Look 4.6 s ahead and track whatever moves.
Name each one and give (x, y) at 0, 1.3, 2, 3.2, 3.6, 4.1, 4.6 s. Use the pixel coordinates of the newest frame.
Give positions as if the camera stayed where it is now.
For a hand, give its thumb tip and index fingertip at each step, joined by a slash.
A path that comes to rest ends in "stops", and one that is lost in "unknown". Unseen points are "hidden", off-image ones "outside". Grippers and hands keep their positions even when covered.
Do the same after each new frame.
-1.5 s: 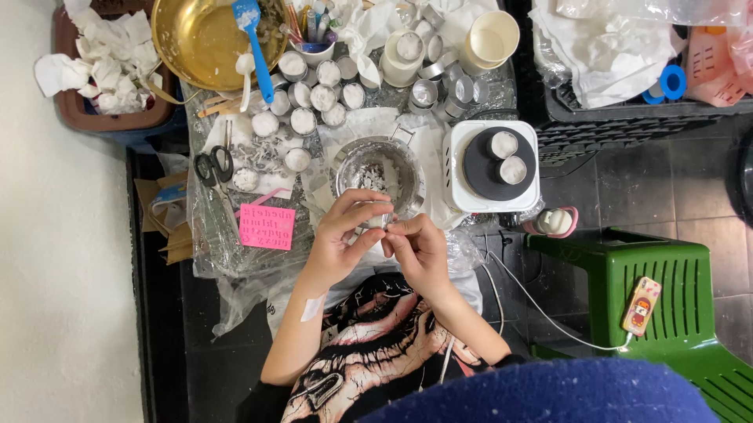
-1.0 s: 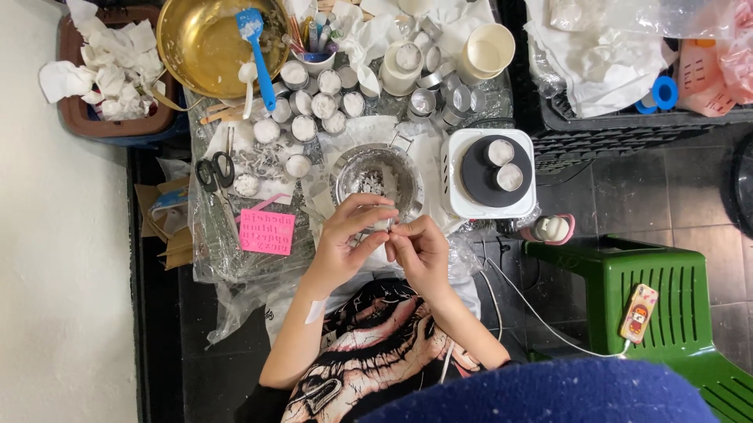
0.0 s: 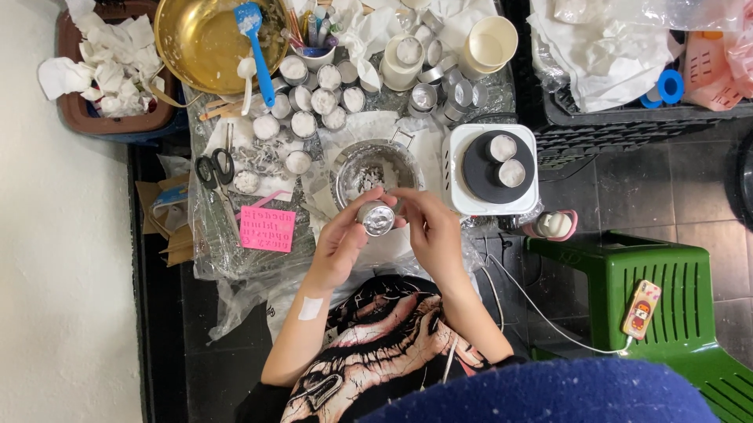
small aluminium tealight cup: (376, 219) (385, 225) (386, 224) (385, 224) (384, 230) stops
left hand: (360, 226)/(379, 191) (387, 244)/(383, 208) (387, 243)/(387, 207) (384, 238)/(388, 206) (382, 238)/(392, 215) (390, 249)/(387, 212) (397, 256)/(380, 214)
right hand: (410, 206)/(396, 191) (403, 221)/(405, 216) (403, 223)/(402, 219) (398, 230)/(398, 226) (399, 230)/(399, 226) (412, 213)/(407, 204) (402, 213)/(392, 199)

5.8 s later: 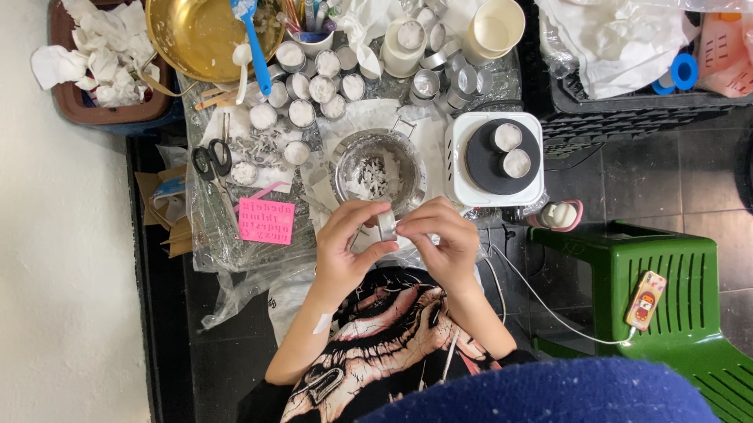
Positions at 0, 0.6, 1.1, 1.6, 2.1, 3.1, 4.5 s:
small aluminium tealight cup: (386, 224) (390, 223) (385, 223) (382, 211) (377, 212) (364, 216) (365, 206)
left hand: (400, 247)/(386, 204) (399, 243)/(376, 195) (394, 242)/(375, 213) (384, 228)/(377, 209) (387, 228)/(367, 191) (350, 226)/(364, 192) (365, 221)/(356, 186)
right hand: (401, 230)/(403, 228) (401, 207)/(387, 192) (399, 199)/(393, 190) (393, 199)/(398, 192) (393, 202)/(394, 194) (405, 205)/(406, 198) (398, 213)/(397, 205)

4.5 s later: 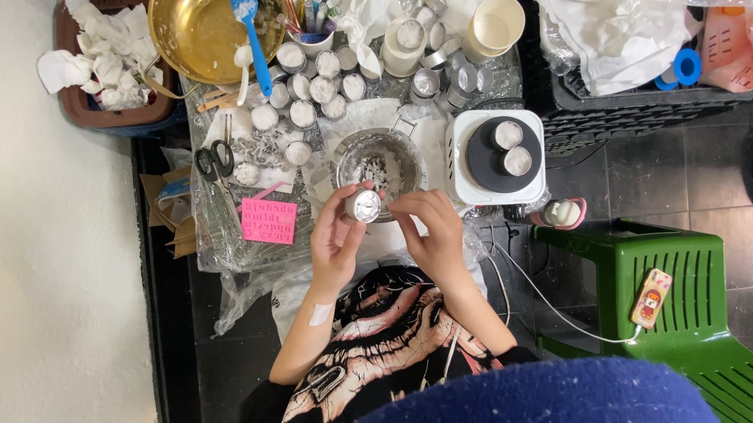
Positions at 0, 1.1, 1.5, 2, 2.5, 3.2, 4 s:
small aluminium tealight cup: (364, 206) (367, 210) (368, 212) (374, 214) (377, 217) (375, 215) (370, 218)
left hand: (363, 221)/(354, 187) (361, 225)/(358, 185) (364, 226)/(361, 188) (372, 231)/(366, 191) (375, 232)/(372, 195) (376, 232)/(379, 197) (371, 228)/(351, 198)
right hand: (396, 213)/(395, 205) (396, 214)/(395, 210) (402, 210)/(399, 205) (404, 207)/(402, 203) (403, 209)/(399, 204) (405, 204)/(399, 199) (399, 203)/(389, 189)

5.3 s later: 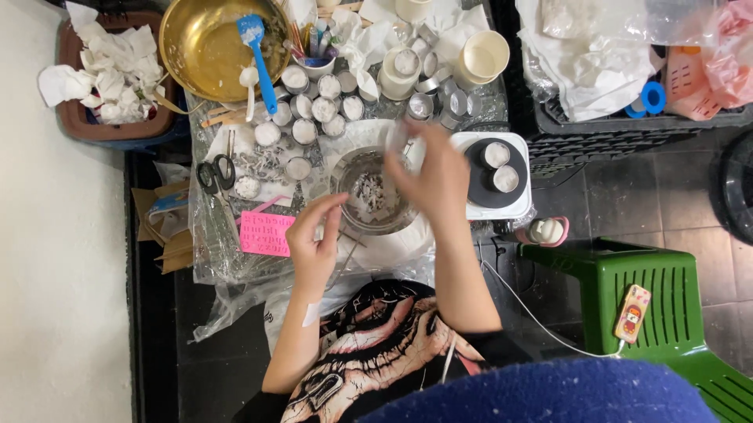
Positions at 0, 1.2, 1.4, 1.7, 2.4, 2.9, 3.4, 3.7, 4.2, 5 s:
small aluminium tealight cup: (398, 136) (408, 58) stops
small aluminium tealight cup: (420, 106) (352, 183) (368, 200) (380, 212) (371, 215) (369, 221) (368, 228) stops
left hand: (337, 208)/(341, 195) (351, 199)/(341, 159) (365, 215)/(368, 180) (373, 226)/(375, 191) (374, 232)/(375, 199) (375, 229)/(385, 201) (377, 239)/(375, 223) (377, 245)/(372, 223) (378, 240)/(374, 226) (376, 236)/(370, 224)
right hand: (392, 155)/(409, 129) (381, 190)/(368, 180) (377, 222)/(381, 183) (382, 228)/(383, 192) (391, 227)/(389, 221) (387, 228)/(386, 224) (390, 235)/(389, 230) (393, 236)/(391, 232) (392, 233)/(390, 227) (384, 231)/(385, 227)

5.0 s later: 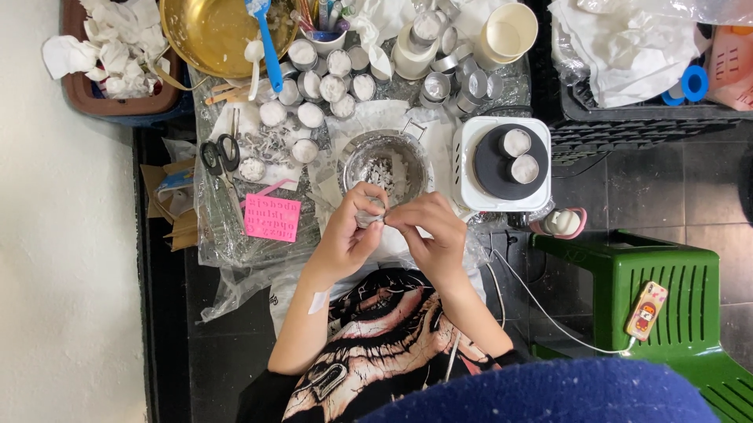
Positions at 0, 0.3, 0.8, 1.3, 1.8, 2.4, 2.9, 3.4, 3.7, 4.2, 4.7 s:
left hand: (382, 224)/(376, 212) (382, 224)/(381, 211) (384, 225)/(379, 209) (373, 230)/(367, 210) (374, 226)/(365, 208) (374, 226)/(356, 204) (380, 232)/(375, 214) (382, 232)/(380, 218) stops
right hand: (390, 219)/(391, 216) (395, 219)/(393, 217) (390, 215)/(393, 216) (394, 218)/(398, 217) (418, 199)/(395, 177) (414, 197)/(399, 176) (390, 228)/(390, 222) (394, 223)/(393, 220) (401, 228)/(400, 222) (408, 226)/(403, 220) (405, 220)/(398, 219)

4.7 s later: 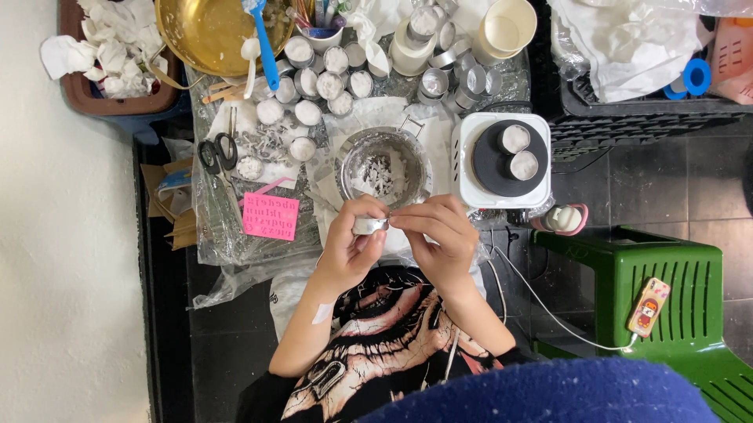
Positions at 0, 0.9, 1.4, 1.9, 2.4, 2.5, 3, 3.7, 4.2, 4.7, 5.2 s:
left hand: (384, 232)/(380, 214) (395, 229)/(387, 213) (394, 234)/(375, 193) (390, 228)/(380, 201) (393, 228)/(390, 212) (393, 228)/(390, 212) (389, 233)/(389, 214) (387, 235)/(387, 218) (384, 236)/(377, 213) (394, 230)/(371, 203) (398, 223)/(377, 201)
right hand: (402, 220)/(395, 219) (402, 218)/(396, 215) (421, 199)/(403, 166) (400, 220)/(403, 215) (398, 222)/(401, 218) (396, 220)/(401, 217) (400, 229)/(403, 223) (398, 226)/(402, 223) (400, 224)/(402, 222) (398, 222)/(401, 219) (400, 218)/(399, 213)

